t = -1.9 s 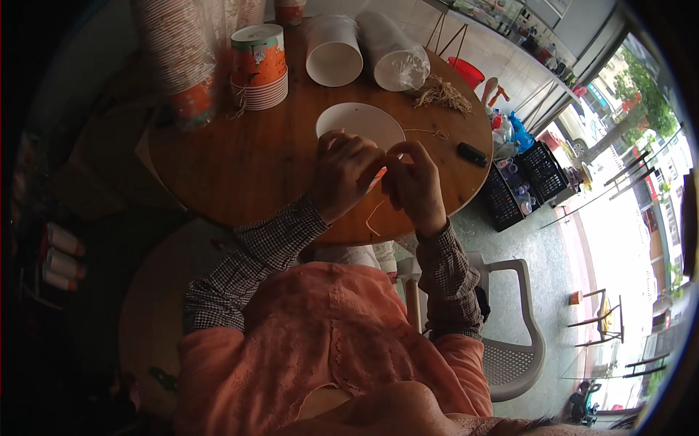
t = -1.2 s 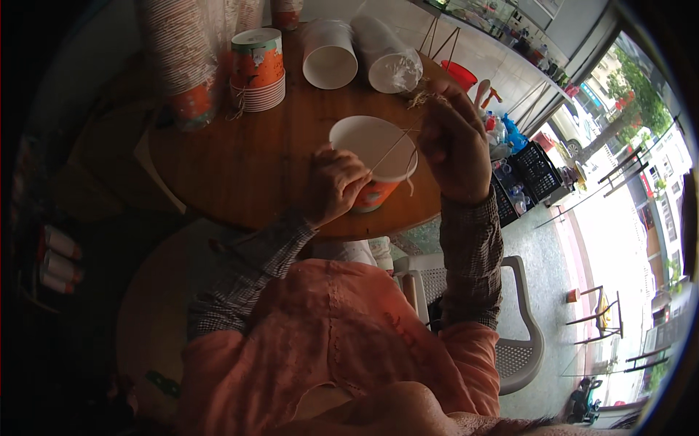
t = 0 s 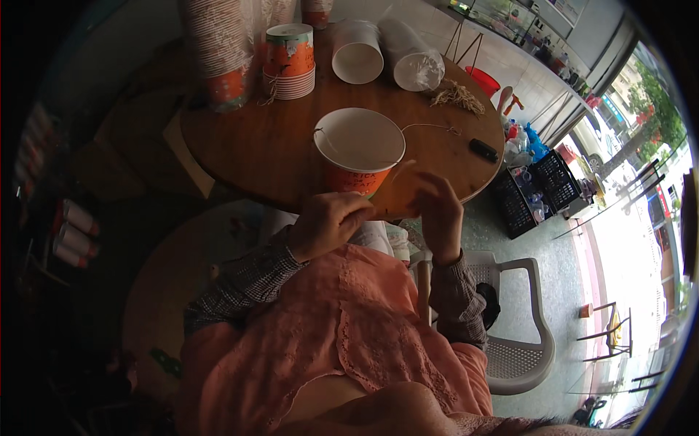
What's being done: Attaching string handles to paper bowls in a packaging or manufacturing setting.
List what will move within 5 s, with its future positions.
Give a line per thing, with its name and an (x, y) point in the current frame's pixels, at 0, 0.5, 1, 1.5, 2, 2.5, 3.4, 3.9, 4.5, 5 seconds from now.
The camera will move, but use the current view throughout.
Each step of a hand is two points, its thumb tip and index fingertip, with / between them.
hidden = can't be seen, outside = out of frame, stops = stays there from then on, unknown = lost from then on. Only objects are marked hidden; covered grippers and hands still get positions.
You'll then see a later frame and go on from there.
orange printed paper bowl: (358, 148) (358, 148) (368, 174) (349, 184) (367, 185) (368, 174) (362, 175) (358, 163) (356, 150) (364, 145)
beige twine string: (380, 187) (376, 191) (421, 173) (358, 138) (383, 138) (385, 104) (439, 116) (432, 125) (412, 185) (402, 188)
left hand: (371, 209)/(371, 203) (370, 212)/(369, 203) (347, 179)/(333, 173) (322, 165)/(309, 166) (343, 167)/(326, 171) (343, 152)/(330, 158) (363, 111)/(360, 115) (339, 103)/(336, 107) (333, 94)/(329, 94) (408, 189)/(394, 188)
right hand: (418, 191)/(413, 175) (383, 215)/(379, 206) (487, 139)/(480, 137) (540, 155)/(534, 149) (561, 54)/(544, 37) (458, 32)/(449, 28) (532, 101)/(525, 92) (531, 133)/(523, 125) (452, 203)/(449, 202) (412, 203)/(413, 198)

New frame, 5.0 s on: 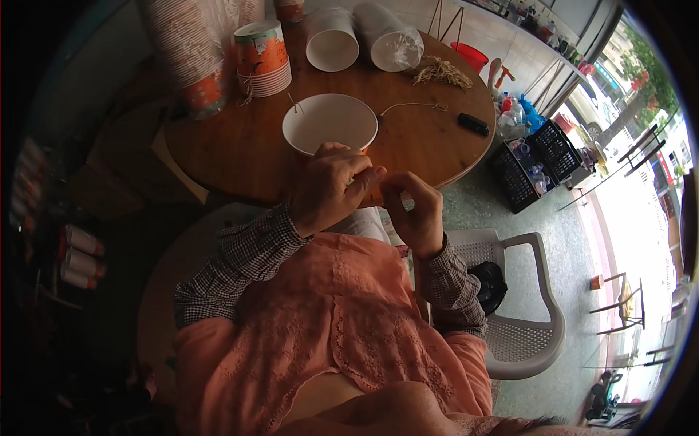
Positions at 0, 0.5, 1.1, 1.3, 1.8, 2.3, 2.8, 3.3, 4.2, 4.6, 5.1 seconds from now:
orange printed paper bowl: (330, 133) (330, 133) (330, 133) (330, 133) (330, 133) (333, 139) (330, 147) (330, 146) (332, 144) (327, 143) (321, 144)
beige twine string: (376, 172) (382, 169) (376, 170) (378, 167) (369, 155) (372, 136) (371, 144) (372, 140) (337, 143) (335, 155) (342, 143)
left hand: (381, 172)/(367, 173) (371, 175)/(370, 171) (377, 179)/(368, 179) (372, 183)/(366, 180) (365, 177)/(362, 165) (349, 162)/(351, 148) (333, 169)/(338, 151) (339, 173)/(344, 155) (339, 169)/(336, 163) (335, 148)/(332, 146) (342, 155)/(339, 136)
right hand: (388, 187)/(389, 182) (392, 184)/(395, 178) (384, 189)/(387, 183) (383, 190)/(387, 183) (389, 163)/(388, 162) (380, 157)/(379, 156) (355, 177)/(362, 170) (358, 177)/(364, 173) (361, 154)/(362, 146) (342, 163)/(342, 156) (350, 150)/(351, 143)

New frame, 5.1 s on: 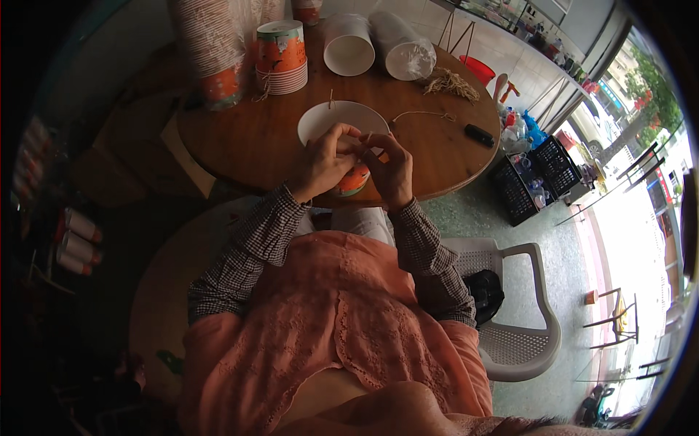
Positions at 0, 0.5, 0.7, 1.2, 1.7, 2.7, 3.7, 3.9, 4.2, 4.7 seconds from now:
orange printed paper bowl: (344, 140) (340, 144) (340, 144) (346, 142) (347, 144) (362, 145) stops
left hand: (359, 153)/(357, 135) (366, 157)/(362, 151) (361, 155)/(358, 152) (359, 153)/(360, 150) (359, 157)/(358, 151) (364, 138)/(372, 137) (357, 126)/(357, 126) (355, 126)/(357, 126) (355, 124)/(358, 124) (358, 130)/(361, 124)
right hand: (367, 149)/(368, 143) (372, 141)/(374, 140) (395, 130)/(392, 125) (379, 152)/(379, 142) (388, 134)/(388, 135) (375, 132)/(371, 129) stops

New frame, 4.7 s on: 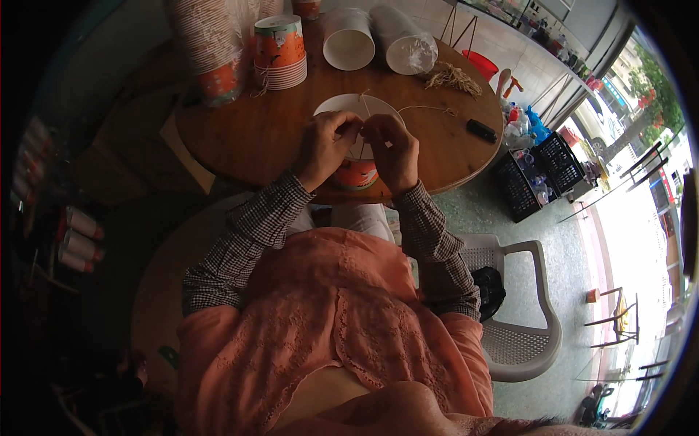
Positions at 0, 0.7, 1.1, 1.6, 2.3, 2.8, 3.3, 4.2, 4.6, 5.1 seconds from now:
orange printed paper bowl: (357, 141) (357, 141) (357, 141) (357, 141) (357, 141) (357, 141) (366, 149) (364, 128) (361, 124) (344, 92)
beige twine string: (362, 135) (356, 137) (361, 136) (357, 131) (361, 130) (360, 129) (366, 129) (363, 154) (368, 147) (338, 93)
left hand: (356, 125)/(359, 118) (352, 124)/(365, 121) (360, 129)/(369, 126) (349, 127)/(348, 125) (356, 128)/(359, 121) (360, 130)/(362, 124) (347, 143)/(344, 143) (341, 136)/(342, 130) (340, 137)/(340, 130) (314, 106)/(308, 106)
right hand: (371, 128)/(369, 123) (374, 130)/(372, 113) (376, 125)/(370, 120) (381, 125)/(378, 123) (374, 123)/(371, 118) (368, 117)/(370, 108) (390, 96)/(395, 86) (383, 178)/(383, 163) (383, 168)/(386, 150) (372, 124)/(397, 111)

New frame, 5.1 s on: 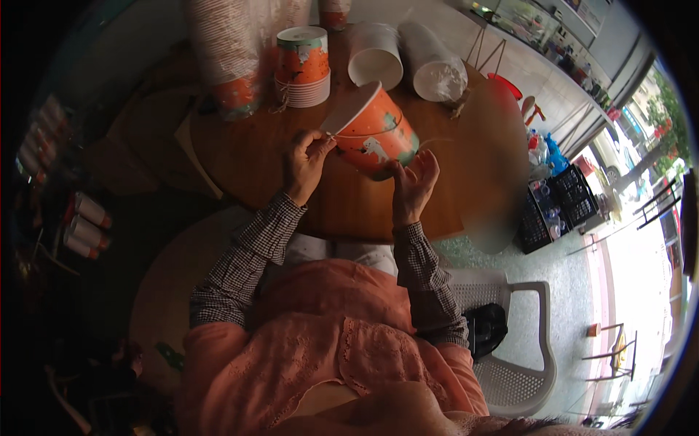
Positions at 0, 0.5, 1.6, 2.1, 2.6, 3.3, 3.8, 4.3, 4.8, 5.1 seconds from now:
orange printed paper bowl: (371, 131) (357, 46) (298, 51) (301, 53) stops
orange printed paper bowl: (375, 66) (375, 66) (375, 66) (375, 66) (375, 66) (378, 71) (365, 98) (354, 99) stops
beige twine string: (365, 134) (332, 40) (291, 83) (291, 85) (290, 79) (290, 79) hidden hidden hidden hidden
beige twine string: (436, 140) (436, 140) (436, 140) (436, 140) (436, 140) (436, 140) (436, 140) (461, 142) (390, 144) (425, 144)
left hand: (337, 139)/(331, 138) (325, 83)/(317, 71) (285, 104)/(285, 101) (287, 104)/(288, 102) (307, 108)/(311, 107) (359, 83)/(354, 77) (339, 92)/(333, 95) (325, 99)/(313, 89) (378, 128)/(378, 145) (378, 127)/(376, 143)
right hand: (397, 163)/(425, 151) (390, 79)/(393, 75) (318, 38)/(319, 33) (315, 42)/(317, 36) (407, 68)/(409, 67) (397, 55)/(398, 52) (408, 80)/(404, 74) (429, 153)/(427, 150) (392, 138)/(393, 136) (388, 138)/(387, 139)

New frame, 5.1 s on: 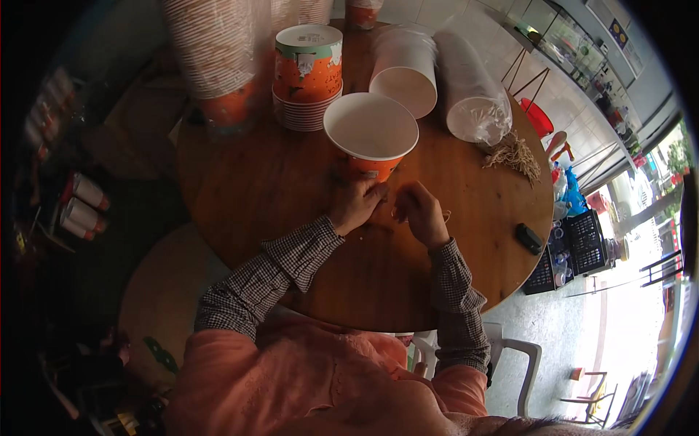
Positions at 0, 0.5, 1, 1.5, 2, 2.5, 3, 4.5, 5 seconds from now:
left hand: (391, 182)/(386, 200) (385, 181)/(381, 201) (385, 186)/(382, 199) (388, 195)/(382, 204) (390, 201)/(385, 206) (387, 195)/(386, 208) (387, 201)/(386, 203) stops

